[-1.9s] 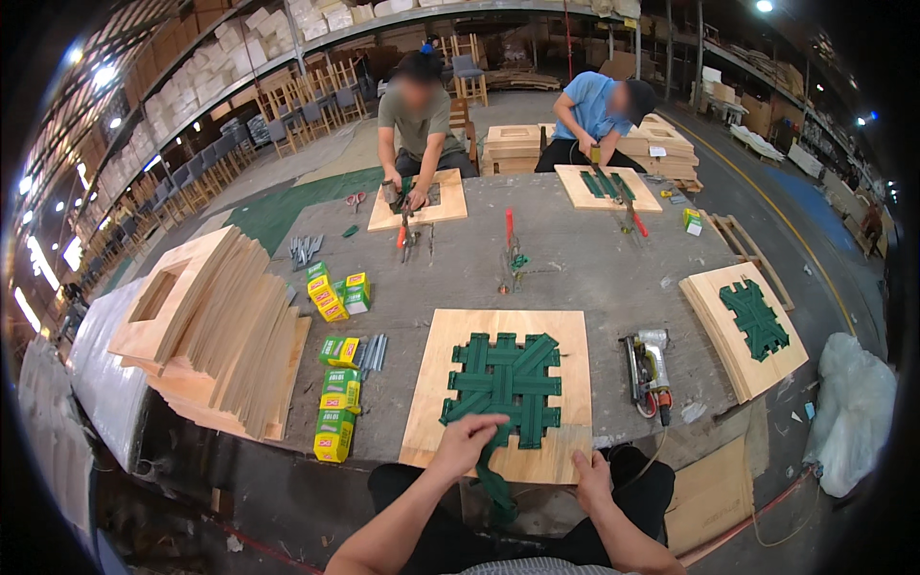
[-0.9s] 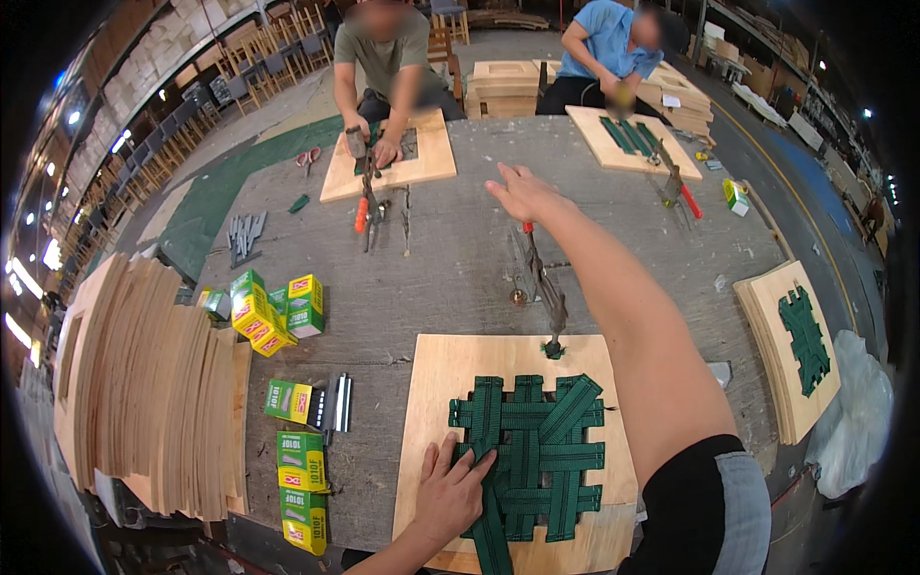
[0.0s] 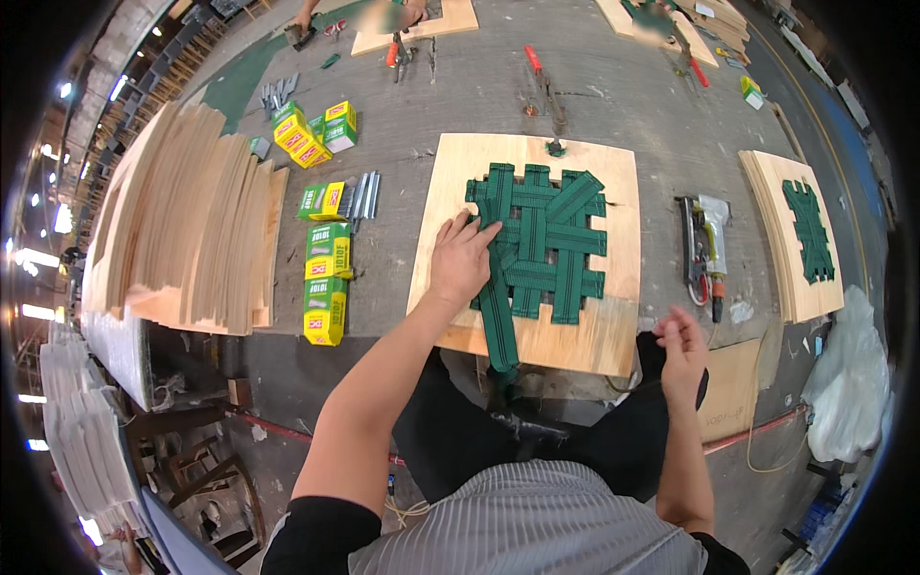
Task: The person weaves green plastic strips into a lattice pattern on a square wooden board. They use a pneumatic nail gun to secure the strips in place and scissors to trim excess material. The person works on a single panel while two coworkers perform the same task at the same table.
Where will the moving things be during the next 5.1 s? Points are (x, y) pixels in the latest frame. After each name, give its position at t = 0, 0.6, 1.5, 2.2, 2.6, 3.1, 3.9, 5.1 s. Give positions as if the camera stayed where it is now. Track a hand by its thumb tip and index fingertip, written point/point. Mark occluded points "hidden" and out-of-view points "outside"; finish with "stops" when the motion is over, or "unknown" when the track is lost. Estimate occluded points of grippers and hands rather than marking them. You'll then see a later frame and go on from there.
long green webbing strap: (497, 319) (606, 347) (551, 312) (573, 408) (581, 360) (597, 331) (599, 321) (596, 299)
left hand: (483, 248)/(499, 223) (567, 368)/(604, 338) (504, 365)/(528, 341) (540, 378)/(583, 379) (525, 259)/(533, 261) (539, 246)/(530, 242) (540, 237)/(532, 239) (510, 218)/(510, 217)
right hand: (670, 323)/(669, 308) (564, 367)/(559, 355) (708, 317)/(686, 317) (565, 421)/(545, 427) (601, 414)/(594, 410) (644, 362)/(655, 349) (529, 281)/(544, 260) (541, 212)/(520, 236)

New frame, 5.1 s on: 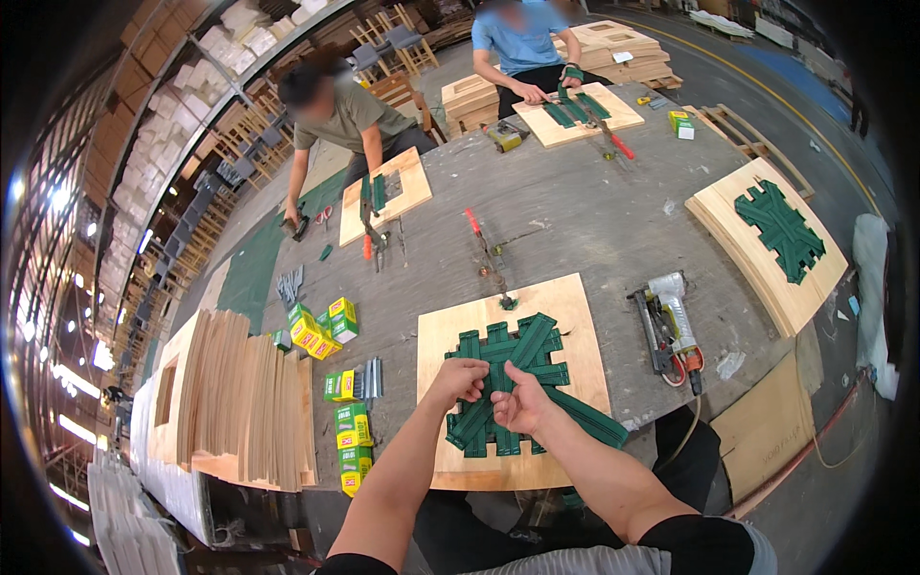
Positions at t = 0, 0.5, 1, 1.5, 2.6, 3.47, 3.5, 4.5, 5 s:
long green webbing strap: (581, 413) (583, 416) (586, 418) (583, 421) (579, 438) (586, 442) (586, 441) (569, 425) (577, 417)
left hand: (487, 370)/(490, 367) (488, 371)/(489, 372) (484, 370)/(482, 367) (483, 356)/(467, 326) (454, 330)/(455, 328) (456, 339)/(460, 346) (457, 339)/(462, 346) (467, 362)/(459, 352) (450, 354)/(446, 345)
right hand: (508, 359)/(494, 385) (511, 359)/(494, 386) (541, 423)/(534, 421) (617, 448)/(615, 438) (620, 479)/(631, 474) (637, 487)/(650, 481) (638, 480)/(652, 470) (479, 358)/(476, 351) (463, 334)/(464, 333)

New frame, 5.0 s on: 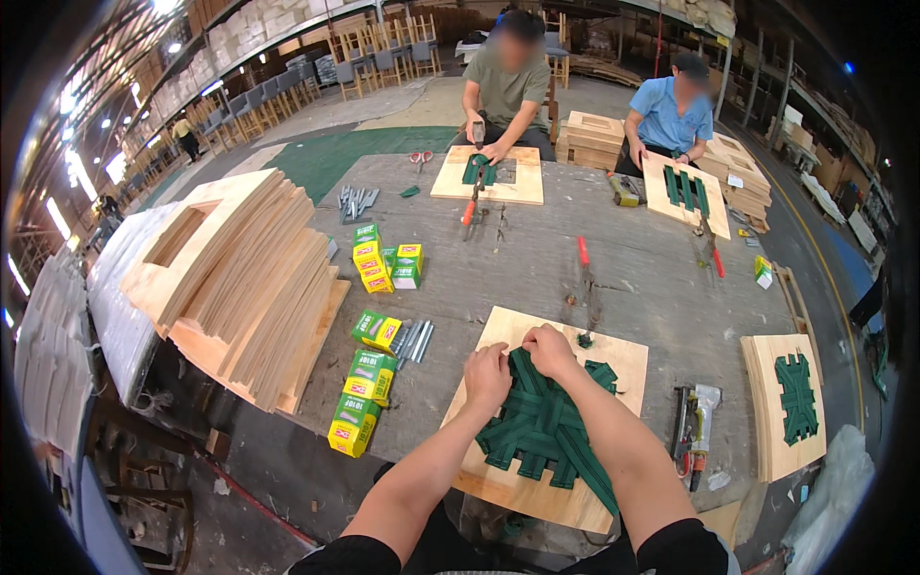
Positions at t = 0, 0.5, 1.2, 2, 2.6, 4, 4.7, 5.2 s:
long green webbing strap: (589, 467) (585, 466) (606, 479) (590, 477) (583, 471) (583, 473) (595, 488) (595, 488)
silver pneumatic nail gun: (696, 428) (696, 428) (684, 425) (577, 375) (553, 366) (555, 362) (679, 428) (676, 430)
left hand: (508, 358)/(507, 347) (521, 373)/(516, 355) (519, 372)/(516, 355) (528, 374)/(526, 356) (525, 371)/(521, 354) (520, 373)/(518, 364) (501, 386)/(503, 371) (505, 451)/(498, 430)
right hand: (525, 345)/(525, 345) (520, 345)/(521, 343) (695, 417)/(705, 426) (560, 360)/(564, 351) (529, 355)/(535, 351) (529, 356)/(536, 346) (687, 391)/(683, 399) (657, 451)/(665, 444)

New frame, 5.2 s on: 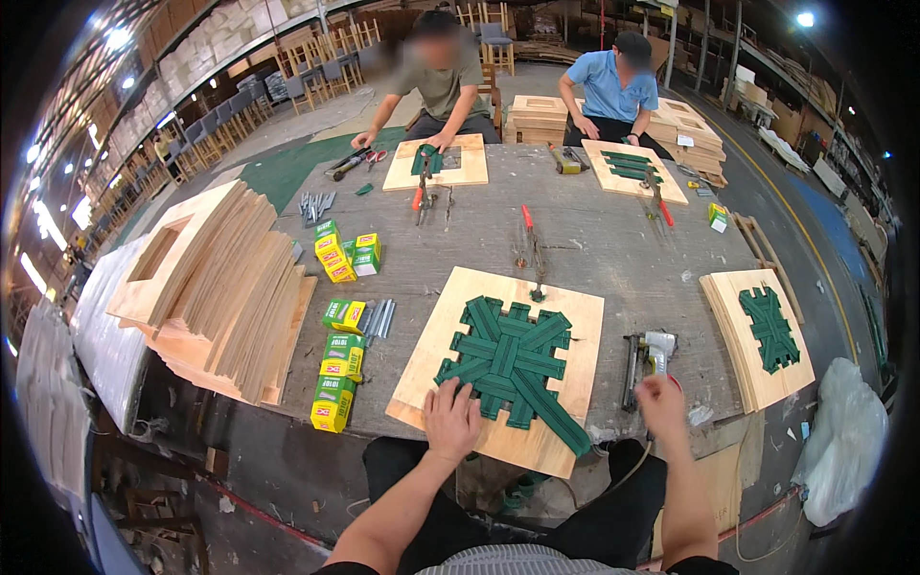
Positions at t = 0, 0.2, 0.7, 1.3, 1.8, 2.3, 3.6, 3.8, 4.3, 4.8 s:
long green webbing strap: (561, 423) (563, 426) (576, 463) (569, 464) (564, 449) (576, 461) (550, 445) (552, 445) (547, 442) (532, 443)
silver pneumatic nail gun: (651, 369) (656, 373) (656, 373) (656, 373) (656, 373) (656, 373) (656, 373) (656, 373) (660, 374) (641, 390)
left hand: (482, 404)/(473, 386) (481, 393)/(473, 374) (517, 430)/(516, 436) (562, 448)/(565, 469) (527, 421)/(529, 397) (525, 419)/(528, 401) (561, 480)/(571, 459) (562, 476)/(576, 458) stops
right hand: (635, 392)/(644, 385) (578, 448)/(589, 440) (574, 460)/(566, 471) (559, 419)/(544, 430) (537, 421)/(532, 437) (551, 489)/(543, 505) (546, 479)/(543, 477) (546, 480)/(547, 483) (662, 367)/(681, 368) (631, 379)/(638, 371)

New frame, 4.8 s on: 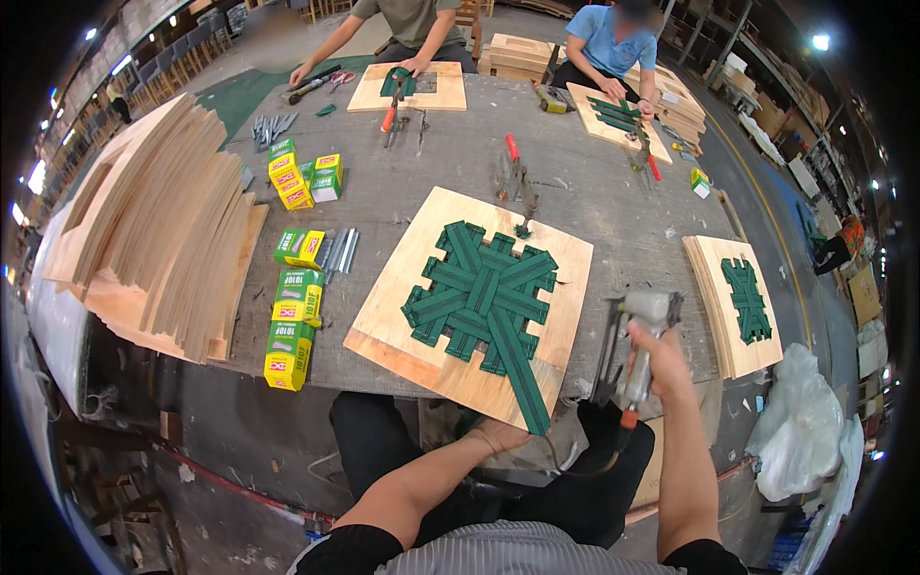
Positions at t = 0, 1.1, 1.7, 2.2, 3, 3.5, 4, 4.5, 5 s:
long green webbing strap: (529, 402) (539, 396) (538, 405) (488, 390) (486, 389) (484, 388) (483, 382) (473, 384) (478, 394)
silver pneumatic nail gun: (637, 349) (557, 402) (582, 399) (574, 397) (556, 398) (550, 399) (628, 366) (620, 365) (620, 365)
red-handled scissors: (654, 345) (654, 345) (654, 345) (654, 345) (654, 345) (654, 345) (654, 345) (645, 331) (686, 355)
left hand: (548, 429)/(553, 413) (548, 428)/(551, 416) (555, 438)/(547, 438) (512, 330)/(519, 340) (512, 323)/(519, 333) (511, 320)/(516, 328) (509, 322)/(510, 334) stops
right hand: (628, 336)/(633, 329) (534, 401)/(539, 394) (561, 391)/(566, 388) (554, 387)/(558, 382) (535, 394)/(542, 381) (530, 395)/(537, 381) (626, 329)/(621, 337) (644, 354)/(657, 345) (676, 367)/(689, 342)

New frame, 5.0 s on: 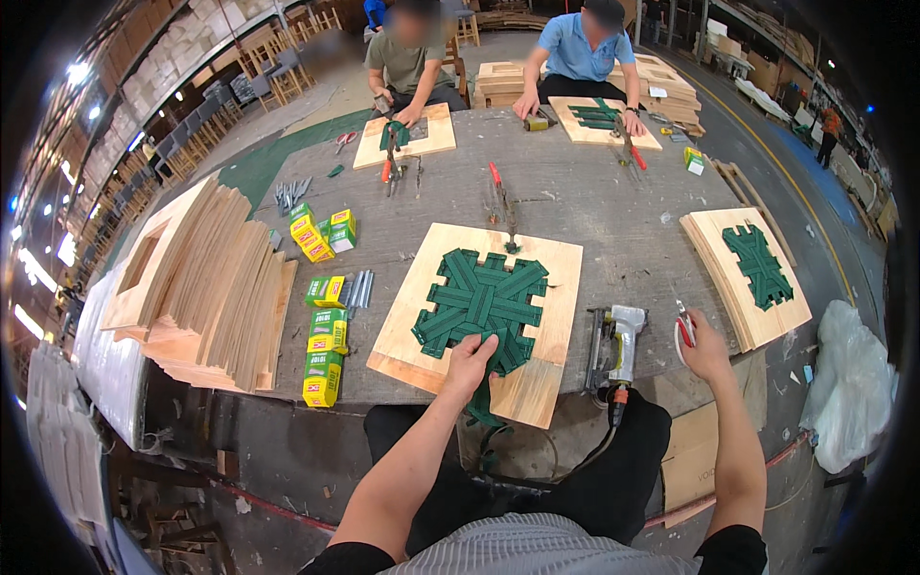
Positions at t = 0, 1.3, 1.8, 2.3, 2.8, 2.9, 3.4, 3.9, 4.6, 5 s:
square wooden board with green lattice: (482, 309) (482, 309) (482, 309) (482, 309) (482, 309) (482, 309) (482, 309) (482, 309) (502, 298) (581, 296)
long green webbing strap: (480, 397) (482, 387) (438, 431) (473, 379) (483, 391) (483, 395) (484, 391) (480, 388) (446, 457) (501, 446)
red-handled scissors: (684, 328) (538, 373) (668, 327) (671, 319) (671, 319) (671, 319) (671, 319) (671, 319) (671, 319) hidden
toggle clamp with red handle: (502, 197) (502, 197) (502, 197) (502, 197) (505, 206) (506, 207) (501, 179) stops
left hand: (492, 333)/(499, 337) (490, 349)/(500, 351) (430, 411)/(430, 394) (483, 292)/(482, 288) (499, 315)/(497, 303) (502, 317)/(500, 304) (502, 313)/(501, 299) (492, 294)/(491, 285) (392, 386)/(424, 386) (492, 376)/(521, 368)
right hand: (675, 341)/(684, 314) (552, 380)/(544, 362) (660, 324)/(673, 307) (605, 280)/(611, 264) (494, 177)/(504, 169) (486, 169)/(496, 167) (484, 128)/(487, 140) (545, 419)/(549, 427) (596, 376)/(586, 385) (688, 349)/(665, 348)

